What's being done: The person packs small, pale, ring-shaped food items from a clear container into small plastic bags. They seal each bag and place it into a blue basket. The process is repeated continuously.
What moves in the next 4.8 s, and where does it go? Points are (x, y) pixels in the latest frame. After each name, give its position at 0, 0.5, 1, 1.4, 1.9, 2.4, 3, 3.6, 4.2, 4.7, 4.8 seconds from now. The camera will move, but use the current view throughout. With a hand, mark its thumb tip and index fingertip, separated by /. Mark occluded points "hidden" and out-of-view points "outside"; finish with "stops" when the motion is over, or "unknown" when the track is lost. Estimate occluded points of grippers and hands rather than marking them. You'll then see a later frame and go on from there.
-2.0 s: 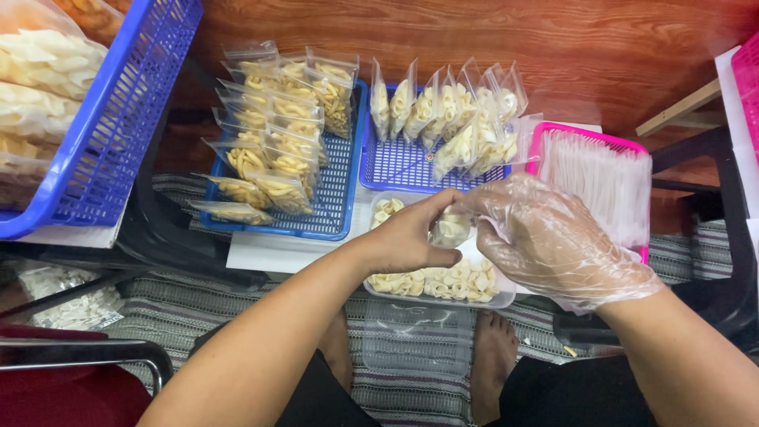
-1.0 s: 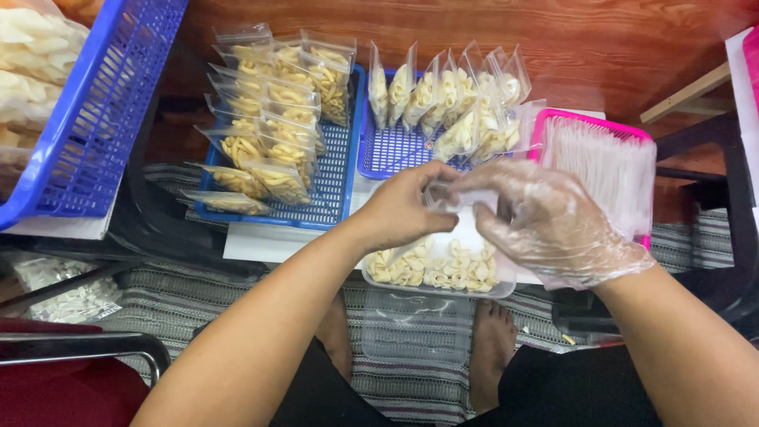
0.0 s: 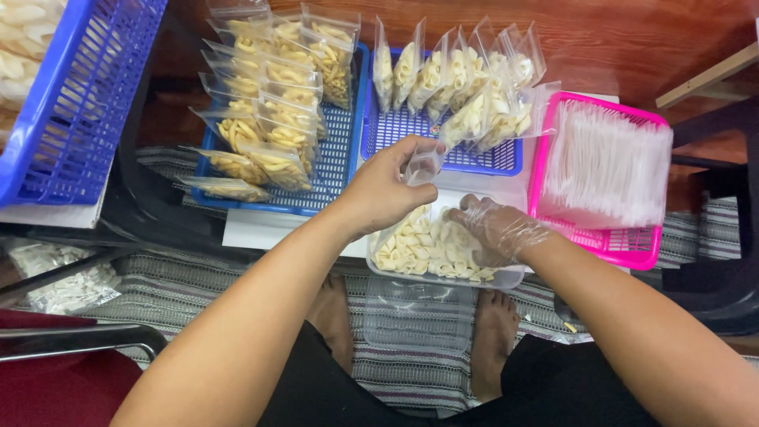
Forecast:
small clear zip bag: (415, 184) (420, 186) (434, 195) (444, 207) (447, 214) (448, 215) (428, 189) (422, 190) (438, 201) (442, 212) (442, 213)
handful of pale ring-shaped snacks: hidden (443, 236) (470, 222) (502, 189) (484, 204) hidden hidden hidden hidden hidden hidden
handful of pale ring-shaped snacks: hidden hidden hidden hidden hidden hidden hidden (451, 237) (495, 198) (472, 205) (470, 206)
left hand: (431, 195)/(439, 148) (434, 199)/(444, 152) (444, 220)/(461, 169) (444, 232)/(468, 184) (452, 237)/(474, 195) (457, 240)/(482, 168) (448, 210)/(460, 155) (439, 212)/(451, 156) (441, 226)/(461, 178) (446, 236)/(466, 196) (448, 238)/(464, 200)
right hand: (478, 254)/(453, 219) (454, 256)/(437, 230) (465, 234)/(459, 220) (484, 204)/(471, 187) (470, 209)/(456, 196) (462, 209)/(457, 188) (441, 265)/(434, 212) (448, 246)/(446, 215) (497, 222)/(481, 183) (481, 221)/(464, 177) (479, 220)/(464, 176)

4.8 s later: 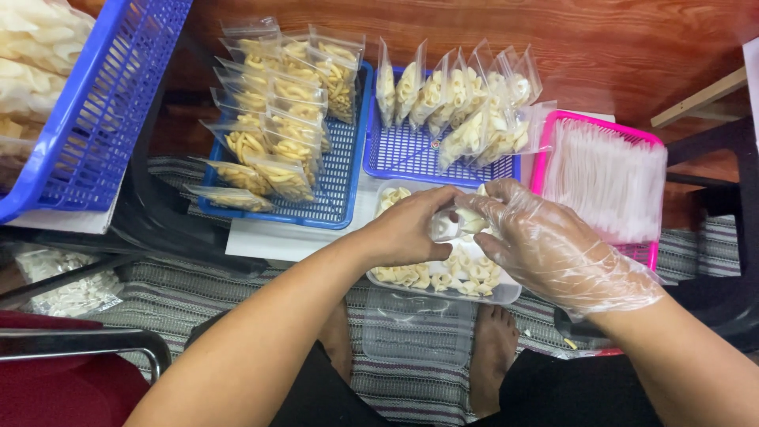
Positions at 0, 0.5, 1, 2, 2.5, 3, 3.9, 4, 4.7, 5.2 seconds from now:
small clear zip bag: (444, 227) (449, 230) (451, 230) (455, 234) (448, 235) (440, 248) (468, 215) (471, 209) (468, 210) (468, 218)
handful of pale ring-shaped snacks: (471, 219) (468, 224) (465, 227) (459, 233) hidden hidden hidden hidden hidden hidden
left hand: (449, 251)/(465, 214) (453, 254)/(473, 216) (453, 253)/(478, 216) (465, 258)/(489, 200) (465, 253)/(485, 206) (466, 259)/(496, 206) (472, 268)/(479, 190) (457, 260)/(464, 228) (460, 254)/(465, 230) (467, 256)/(471, 224)
right hand: (479, 234)/(465, 191) (484, 233)/(463, 196) (479, 236)/(462, 206) (469, 222)/(470, 200) (476, 230)/(463, 219) (485, 261)/(454, 244) (491, 194)/(489, 194) (502, 186)/(501, 193) (506, 201)/(501, 184) (500, 220)/(486, 193)

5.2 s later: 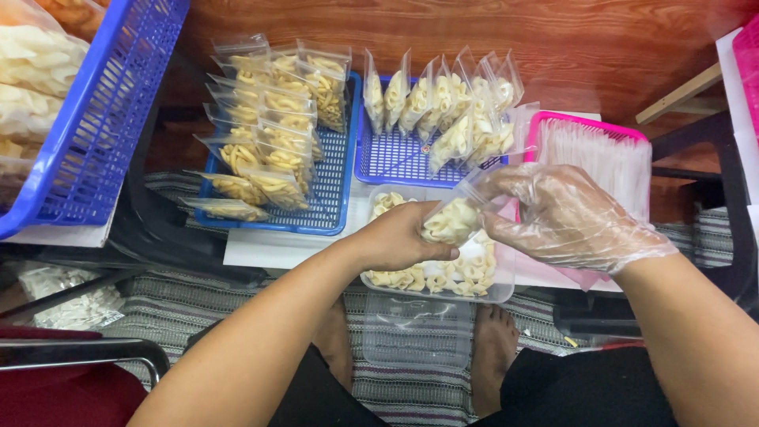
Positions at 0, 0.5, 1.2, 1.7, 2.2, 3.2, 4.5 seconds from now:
left hand: (457, 255)/(460, 224) (461, 258)/(463, 224) (459, 256)/(464, 229) (464, 256)/(461, 234) (466, 258)/(465, 236) (473, 256)/(466, 233) (464, 184)/(471, 161)
right hand: (485, 219)/(471, 193) (485, 218)/(474, 201) (487, 218)/(475, 200) (499, 214)/(475, 182) (495, 217)/(474, 196) (501, 215)/(485, 195) (494, 177)/(508, 132)

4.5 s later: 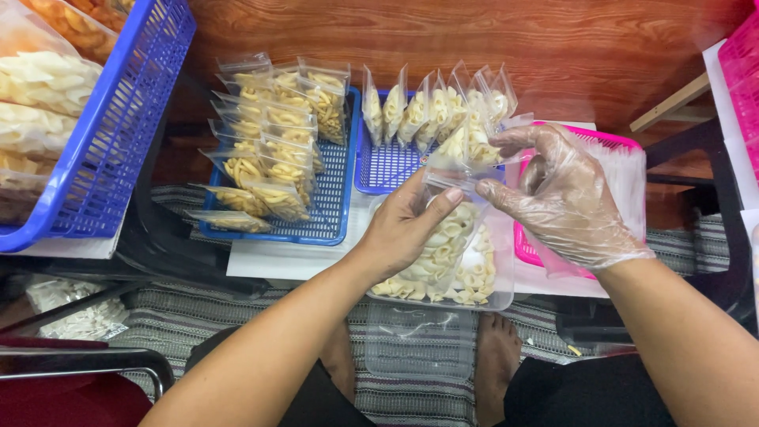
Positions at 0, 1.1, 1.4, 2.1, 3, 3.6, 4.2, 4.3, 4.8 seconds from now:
left hand: (456, 193)/(463, 170) (441, 184)/(440, 190) (441, 183)/(439, 188) (450, 190)/(448, 199) (468, 213)/(451, 196) (473, 213)/(451, 195) (471, 230)/(446, 220) (475, 228)/(446, 219) (478, 220)/(456, 207)
right hand: (485, 185)/(497, 142) (472, 189)/(483, 187) (472, 188)/(476, 184) (463, 198)/(467, 190) (473, 187)/(483, 194) (472, 192)/(478, 186) (481, 182)/(488, 184) stops

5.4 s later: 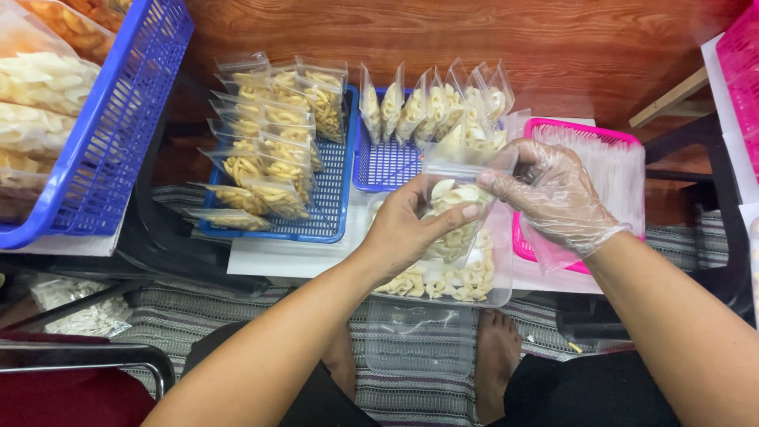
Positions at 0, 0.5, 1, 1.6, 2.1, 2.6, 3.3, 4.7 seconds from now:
small clear zip bag: (454, 213) (448, 232) (454, 228) (441, 229) (445, 212) (443, 209) (457, 215) (457, 216)
left hand: (475, 213)/(462, 189) (455, 178)/(452, 192) (467, 220)/(448, 205) (442, 193)/(427, 172) (459, 226)/(458, 197) (452, 238)/(452, 197) (470, 223)/(463, 195) (474, 212)/(462, 201)
right hand: (478, 173)/(489, 173) (465, 186)/(472, 184) (481, 175)/(492, 186) (513, 155)/(487, 148) (467, 191)/(467, 180) (475, 185)/(476, 180) (490, 167)/(497, 179) (478, 190)/(484, 179)

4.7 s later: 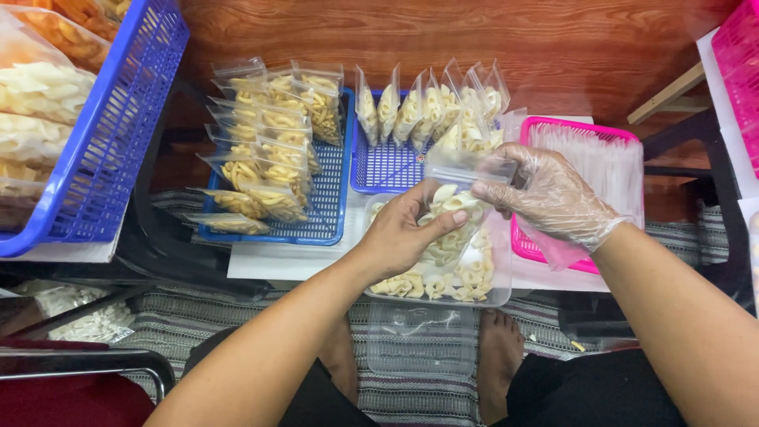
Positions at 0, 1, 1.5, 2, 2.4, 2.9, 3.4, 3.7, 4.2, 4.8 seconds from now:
small clear zip bag: (453, 216) (455, 235) (455, 209) (451, 211) (465, 190) (467, 193) (473, 189) (457, 199) (446, 223) (448, 240)
left hand: (469, 211)/(457, 200) (463, 214)/(451, 199) (466, 216)/(448, 201) (456, 212)/(437, 204) (466, 228)/(454, 219) (471, 228)/(461, 223) (449, 241)/(443, 217) (455, 194)/(445, 162) (444, 187)/(443, 187) (440, 181)/(444, 191)
right hand: (474, 189)/(479, 178) (471, 194)/(475, 184) (467, 214)/(468, 155) (468, 205)/(473, 165) (478, 186)/(478, 154) (479, 185)/(480, 154) (499, 145)/(499, 145) (479, 171)/(481, 162) (459, 186)/(466, 185) (464, 183)/(470, 191)

